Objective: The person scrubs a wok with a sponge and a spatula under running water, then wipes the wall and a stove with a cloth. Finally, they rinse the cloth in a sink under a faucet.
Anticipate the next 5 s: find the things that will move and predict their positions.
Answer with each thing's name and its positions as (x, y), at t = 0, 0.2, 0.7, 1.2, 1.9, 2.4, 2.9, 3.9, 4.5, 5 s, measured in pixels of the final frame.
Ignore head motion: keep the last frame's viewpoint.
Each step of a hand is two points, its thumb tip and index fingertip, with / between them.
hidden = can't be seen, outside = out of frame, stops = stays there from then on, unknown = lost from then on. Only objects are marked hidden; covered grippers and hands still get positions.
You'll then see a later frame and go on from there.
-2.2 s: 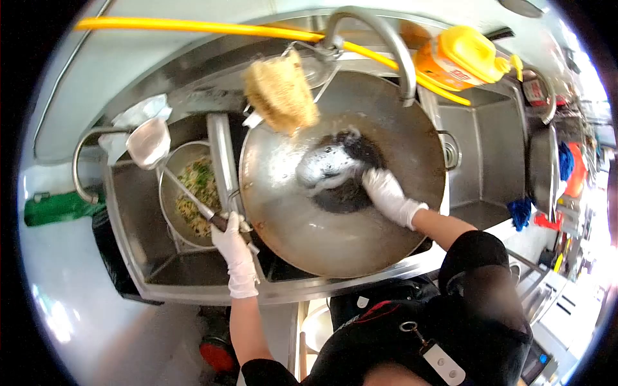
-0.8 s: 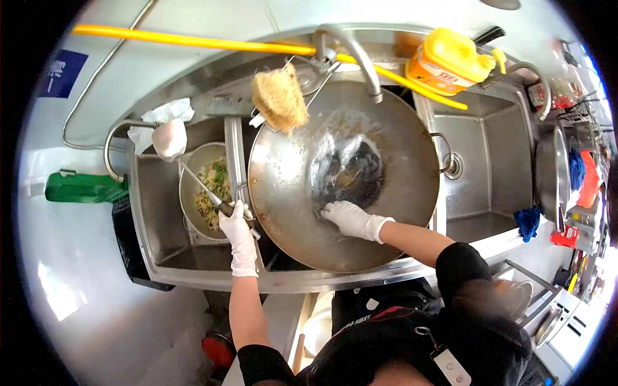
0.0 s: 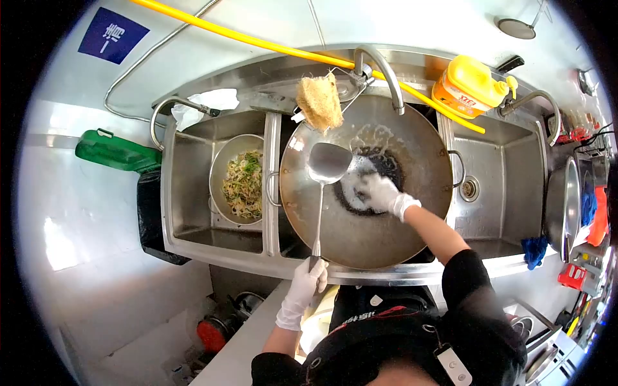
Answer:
metal spatula with dark handle: (320, 212) (329, 212) (361, 193) (354, 212) (340, 210) (344, 210) (337, 217) (343, 202) (289, 214) (224, 178)
steel wool scrubber: (363, 183) (375, 187) (356, 216) (364, 216) (380, 162) (388, 155) (388, 159) (388, 169) (377, 187) (377, 187)
left hand: (321, 260)/(326, 267) (326, 250)/(333, 260) (353, 239)/(344, 228) (347, 252)/(337, 248) (330, 251)/(320, 249) (329, 240)/(323, 237) (315, 247)/(311, 240) (332, 241)/(325, 240) (300, 249)/(291, 250) (263, 202)/(260, 201)
right hand: (369, 197)/(361, 187) (383, 200)/(374, 189) (356, 206)/(353, 204) (363, 208)/(358, 200) (383, 163)/(387, 158) (392, 176)/(395, 155) (356, 184)/(355, 167) (396, 152)/(387, 156) (390, 140)/(397, 132) (377, 69)/(371, 72)

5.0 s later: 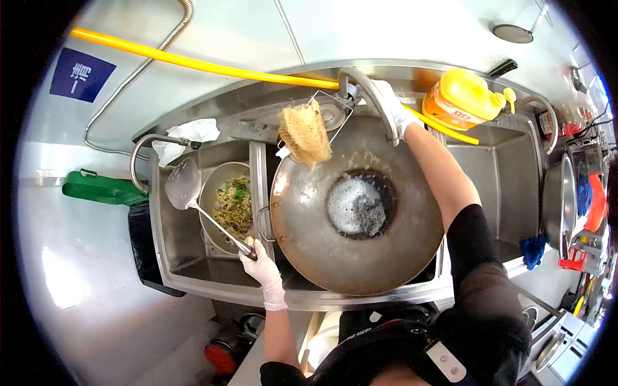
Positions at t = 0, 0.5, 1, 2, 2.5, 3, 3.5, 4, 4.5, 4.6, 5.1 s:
metal spatula with dark handle: (212, 221) (217, 212) (221, 208) (226, 201) (227, 198) (226, 197) (229, 196) stops
steel wool scrubber: (368, 213) (368, 213) (364, 201) (381, 165) (380, 161) (390, 162) (383, 159) (378, 133) (384, 178) (379, 183) (318, 94)
left hand: (256, 242)/(252, 241) (261, 232)/(257, 232) stops
right hand: (363, 88)/(357, 91) (358, 89)/(355, 90) (367, 206)/(362, 185) (376, 167)/(378, 153) (386, 153)/(380, 150) (387, 148)/(383, 143) (385, 145)/(377, 145) (384, 120)/(377, 121) (384, 185)/(387, 176) (379, 193)/(378, 181) (301, 128)/(307, 97)

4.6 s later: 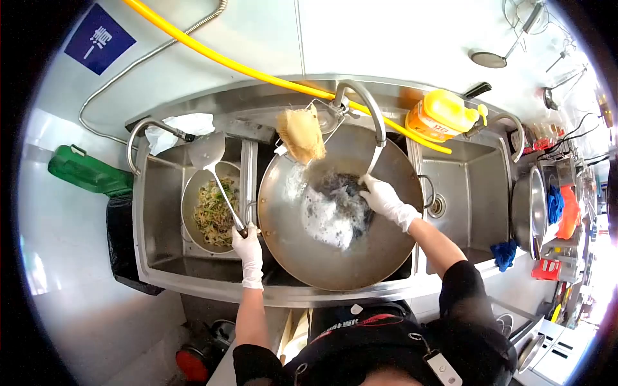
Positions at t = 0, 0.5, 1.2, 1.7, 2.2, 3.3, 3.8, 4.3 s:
large steel wok: (340, 206) (340, 206) (340, 206) (340, 206) (340, 206) (318, 269) (328, 256) (333, 212)
metal spatula with dark handle: (220, 185) (223, 188) (222, 192) (220, 193) (216, 191) (179, 206) (179, 208) (202, 210)
steel wool scrubber: (361, 186) (319, 100) (324, 110) stops
tan loofah sponge: (308, 131) (307, 133) (367, 202) (284, 189) (387, 220) (380, 230) (396, 211) (401, 187)
left hand: (251, 223)/(248, 226) (250, 224)/(248, 226) (251, 223)/(248, 226) (250, 222)/(247, 226) (250, 221)/(246, 223) (194, 203)/(190, 202) (207, 225)/(208, 227) (235, 227)/(232, 228)
right hand: (362, 193)/(362, 183) (305, 125)/(313, 100) (364, 211)/(362, 198) (282, 192)/(282, 180) (389, 232)/(387, 227) (395, 230)/(395, 229) (408, 211)/(405, 214) (413, 185)/(408, 184)

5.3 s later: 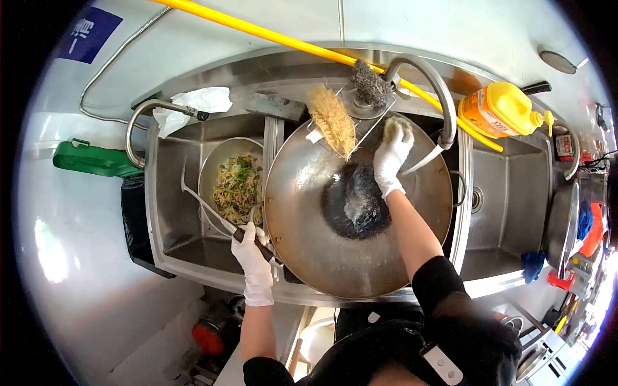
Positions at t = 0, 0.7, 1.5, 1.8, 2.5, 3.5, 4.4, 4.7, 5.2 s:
metal spatula with dark handle: (212, 210) (212, 209) (219, 214) (220, 213) (219, 213) (296, 264) (414, 230) (414, 216) (418, 194)
tan loofah sponge: (398, 130) (392, 187) (415, 218) (340, 179) (434, 168) (404, 155) (471, 223) (468, 225) (466, 233)
left hand: (250, 221)/(251, 230) (250, 222)/(251, 228) (251, 222)/(251, 226) (251, 222)/(253, 227) (251, 223)/(253, 224) (320, 309)/(316, 313) (406, 250)/(409, 264) (407, 258)/(393, 256) (417, 250)/(417, 245)
right hand: (388, 135)/(395, 123) (392, 199)/(385, 185) (419, 231)/(407, 228) (342, 191)/(331, 180) (420, 182)/(417, 177) (415, 150)/(406, 148) (479, 214)/(482, 207) (481, 216)/(487, 208) (428, 210)/(418, 225)

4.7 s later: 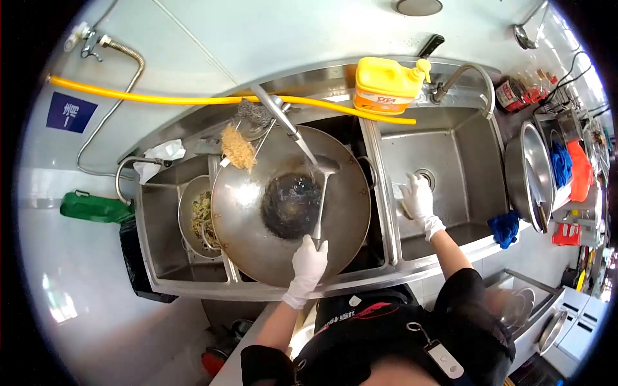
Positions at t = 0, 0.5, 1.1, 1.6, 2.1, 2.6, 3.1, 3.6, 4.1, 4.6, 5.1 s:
large steel wok: (291, 206) (291, 206) (291, 206) (291, 206) (291, 206) (290, 210) (281, 267) (355, 237) (406, 198) (338, 225) (302, 239)
metal spatula with dark handle: (322, 205) (308, 184) (318, 163) (254, 189) (318, 179) (313, 164) (316, 191) (366, 143) (421, 143) (374, 145) (306, 166)
left hand: (324, 242)/(311, 242) (307, 228)/(310, 225) (313, 157)/(318, 154) (250, 188)/(255, 183) (275, 213)/(276, 213) (196, 237)/(205, 238) (165, 237)/(173, 242) (243, 211)/(251, 214) (294, 166)/(301, 173) (224, 238)/(228, 245) (216, 312)/(227, 319)
right hand: (403, 190)/(408, 181) (321, 195)/(316, 209) (342, 163)/(349, 181) (288, 165)/(308, 163) (370, 166)/(366, 163) (373, 176)/(370, 168) (374, 205)/(372, 203) (460, 204)/(466, 195) (516, 247)/(521, 230) (441, 182)/(443, 171) (370, 159)/(365, 151)

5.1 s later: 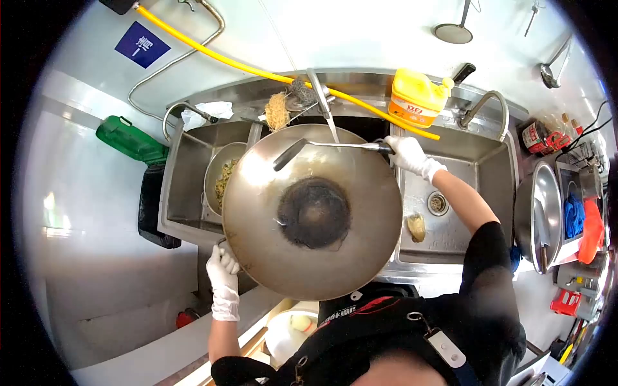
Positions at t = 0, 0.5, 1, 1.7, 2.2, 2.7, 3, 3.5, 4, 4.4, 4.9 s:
large steel wok: (313, 212) (283, 231) (273, 212) (263, 200) (262, 199) (260, 199) (260, 199) (246, 197) (239, 217) (269, 249) (444, 249)
metal spatula with dark handle: (334, 145) (297, 169) (310, 172) (314, 140) (309, 136) (319, 139) (318, 135) (318, 140) (275, 179) (304, 169) (437, 177)
left hand: (213, 245)/(221, 254) (176, 277)/(187, 283) (174, 205)/(183, 212) (157, 202)/(165, 207) (157, 202)/(164, 208) unknown
right hand: (389, 153)/(386, 145) (349, 157)/(347, 153) (348, 144)/(343, 142) (340, 104)/(342, 103) (340, 102)/(338, 100) (349, 107)/(338, 96) (347, 105)/(335, 95) (360, 121)/(359, 117) (330, 193)/(326, 175) (365, 194)/(367, 170) (468, 216)/(474, 203)

